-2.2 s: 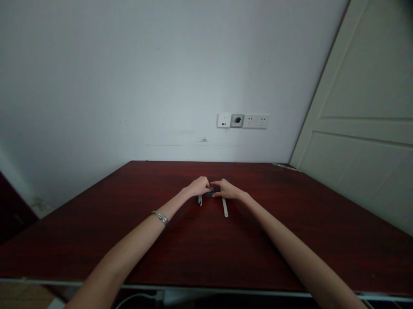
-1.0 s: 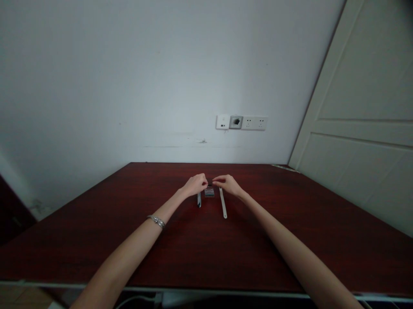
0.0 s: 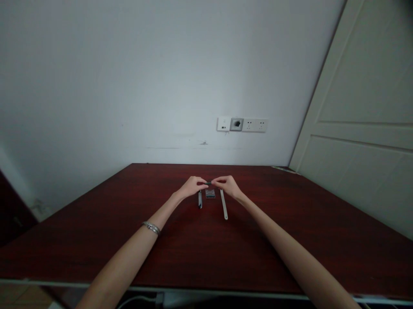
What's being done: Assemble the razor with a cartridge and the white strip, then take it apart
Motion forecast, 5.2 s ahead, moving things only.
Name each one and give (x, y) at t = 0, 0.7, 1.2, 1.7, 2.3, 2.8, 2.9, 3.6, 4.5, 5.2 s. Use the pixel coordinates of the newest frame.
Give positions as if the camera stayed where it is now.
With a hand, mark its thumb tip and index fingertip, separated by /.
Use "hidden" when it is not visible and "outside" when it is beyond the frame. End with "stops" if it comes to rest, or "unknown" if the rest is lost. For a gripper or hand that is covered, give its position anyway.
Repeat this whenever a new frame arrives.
razor handle: (200, 200) (200, 200) (200, 200) (200, 200) (200, 200) (200, 200) (200, 200) (198, 198) (261, 190) (262, 191)
razor cartridge: (209, 183) (209, 184) (211, 191) (211, 192) (210, 192) hidden hidden hidden hidden hidden
razor cartridge: hidden hidden hidden hidden hidden (198, 188) (198, 188) (197, 188) (253, 182) (253, 183)
left hand: (208, 186)/(208, 185) (207, 187)/(208, 185) (207, 195)/(208, 185) (209, 199)/(209, 185) (209, 198)/(210, 185) (204, 180)/(204, 174) (198, 173)/(199, 171) (191, 165)/(192, 166) (211, 199)/(212, 182) (207, 196)/(211, 184)
right hand: (213, 182)/(211, 183) (212, 187)/(211, 186) (216, 191)/(214, 191) (216, 192)/(213, 192) (215, 193)/(213, 193) (211, 187)/(212, 188) (203, 189)/(207, 193) (198, 199)/(200, 200) (258, 192)/(262, 196) (258, 194)/(263, 198)

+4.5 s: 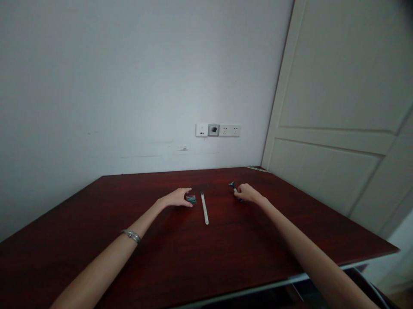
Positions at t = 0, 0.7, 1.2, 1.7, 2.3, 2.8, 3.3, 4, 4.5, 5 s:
white strip: (205, 208) (205, 208) (205, 208) (205, 208) (205, 208) (205, 208) (205, 208) (205, 207) (210, 206) (256, 193)
clear cartridge case: (192, 200) (191, 200) (193, 196) (210, 193) (222, 190) (246, 188) (245, 191) stops
left hand: (192, 207)/(193, 189) (188, 204)/(192, 191) (190, 200)/(193, 187) (208, 202)/(210, 179) (211, 199)/(212, 182) (197, 191)/(198, 186) (196, 192)/(197, 188) (189, 195)/(191, 190) (188, 196)/(192, 191) (187, 198)/(192, 194)
right hand: (235, 193)/(239, 197) (236, 195)/(240, 199) (233, 190)/(234, 190) (216, 206)/(210, 185) (227, 198)/(222, 186) (251, 194)/(245, 187) (249, 197)/(244, 187) (201, 208)/(207, 206) (209, 206)/(211, 205) (253, 193)/(259, 196)

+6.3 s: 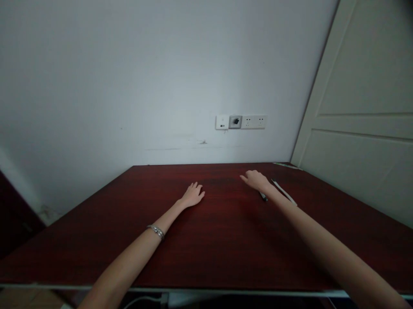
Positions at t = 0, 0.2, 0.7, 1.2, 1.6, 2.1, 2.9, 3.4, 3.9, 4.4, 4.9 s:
white strip: (284, 192) (284, 192) (284, 192) (284, 192) (284, 192) (284, 192) (284, 192) (284, 192) (275, 182) (234, 176) (226, 179)
right hand: (241, 177)/(246, 179) (222, 182)/(225, 181) (220, 190)/(220, 186) (220, 189)/(220, 186) (219, 190)/(220, 187) (221, 190)/(221, 187) (281, 183)/(284, 184) (282, 193)/(291, 200) (274, 185)/(278, 192) (235, 183)/(239, 188) (226, 189)/(230, 192)

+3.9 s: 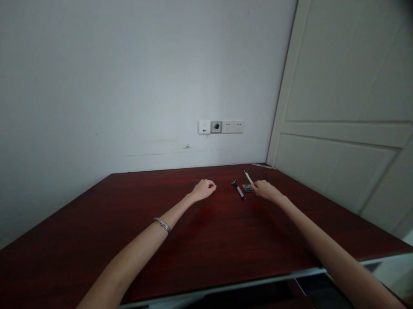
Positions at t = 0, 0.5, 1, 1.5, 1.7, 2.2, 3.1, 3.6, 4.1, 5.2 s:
razor handle: (240, 191) (240, 191) (240, 191) (240, 191) (240, 191) (239, 190) (198, 189) (190, 190) (185, 199) (186, 200)
white strip: (251, 182) (214, 179) (206, 182) (205, 198) (206, 200) (205, 202) (206, 209) (204, 205) (203, 200) (197, 202)
razor cartridge: (234, 183) (234, 183) (234, 183) (234, 183) (234, 183) (234, 183) (195, 178) (187, 181) (184, 187) (187, 188)
left hand: (216, 187)/(217, 189) (215, 176)/(214, 185) (209, 183)/(207, 188) (206, 192)/(203, 195) (206, 194)/(204, 197) (206, 196)/(202, 196) (196, 183)/(191, 191) (191, 187)/(187, 194) (186, 194)/(183, 199) (188, 196)/(185, 199)
right hand: (250, 185)/(255, 191) (215, 186)/(219, 190) (207, 191)/(211, 195) (225, 182)/(231, 187) (236, 186)/(241, 189) (239, 192)/(243, 193) (197, 192)/(201, 195) (188, 193)/(193, 196) (199, 198)/(204, 197) (207, 187)/(211, 188)

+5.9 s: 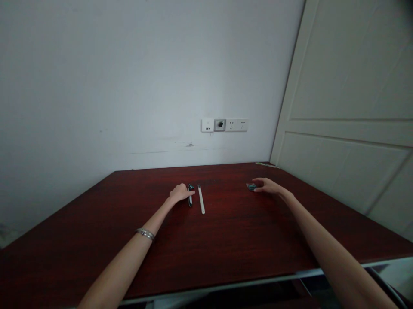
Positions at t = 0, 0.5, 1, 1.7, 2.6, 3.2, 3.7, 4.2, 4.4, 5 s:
razor handle: (190, 197) (190, 197) (190, 197) (190, 197) (191, 198) (192, 185) (200, 182) (202, 185) (202, 185) (202, 189)
clear cartridge case: (252, 186) (247, 185) (209, 191) stops
razor cartridge: (191, 186) (191, 187) (191, 187) (191, 187) (191, 187) (193, 173) (201, 171) (202, 172) (203, 171) (199, 176)
left hand: (194, 192)/(187, 196) (186, 186)/(183, 192) (185, 188)/(184, 193) (188, 190)/(185, 196) (193, 197)/(188, 194) (194, 186)/(191, 191) (201, 184)/(198, 190) (204, 188)/(200, 196) (199, 195)/(195, 199) (187, 171)/(197, 179)
right hand: (255, 190)/(251, 180) (249, 188)/(247, 180) (213, 194)/(211, 186) (212, 196)/(210, 188) (215, 192)/(212, 191) (211, 185)/(208, 185) (203, 181)/(200, 180) (203, 180)/(201, 181) (203, 179)/(202, 182) (200, 181)/(200, 186)

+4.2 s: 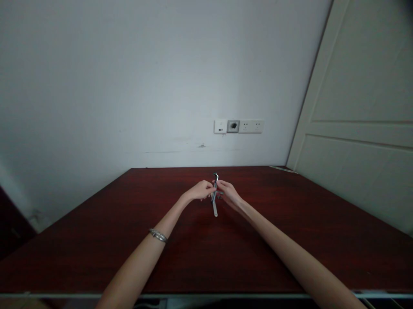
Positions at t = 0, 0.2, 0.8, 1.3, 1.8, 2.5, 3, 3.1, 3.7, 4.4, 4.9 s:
razor handle: (215, 187) (216, 187) (216, 191) (214, 196) (215, 196) (217, 194) (217, 194) (218, 194) (218, 194) (213, 180) (210, 183)
razor cartridge: (216, 174) (216, 173) (212, 178) (211, 180) (210, 181) (197, 186) (191, 189) (192, 191) (193, 193) hidden hidden
left hand: (217, 190)/(212, 198) (212, 198)/(208, 201) (200, 172)/(209, 180) (205, 172)/(217, 175) (207, 174)/(217, 175) (196, 176)/(207, 180) (191, 177)/(198, 184) (191, 177)/(198, 184) (191, 177)/(195, 183) (208, 185)/(208, 180) (213, 187)/(214, 185)
right hand: (216, 182)/(214, 183) (216, 181)/(215, 184) (214, 183)/(213, 188) (212, 182)/(211, 193) (211, 183)/(212, 193) (214, 181)/(213, 192) (215, 181)/(213, 191) (215, 181)/(213, 191) (215, 182)/(213, 192) (212, 174)/(213, 174) (214, 175)/(215, 173)

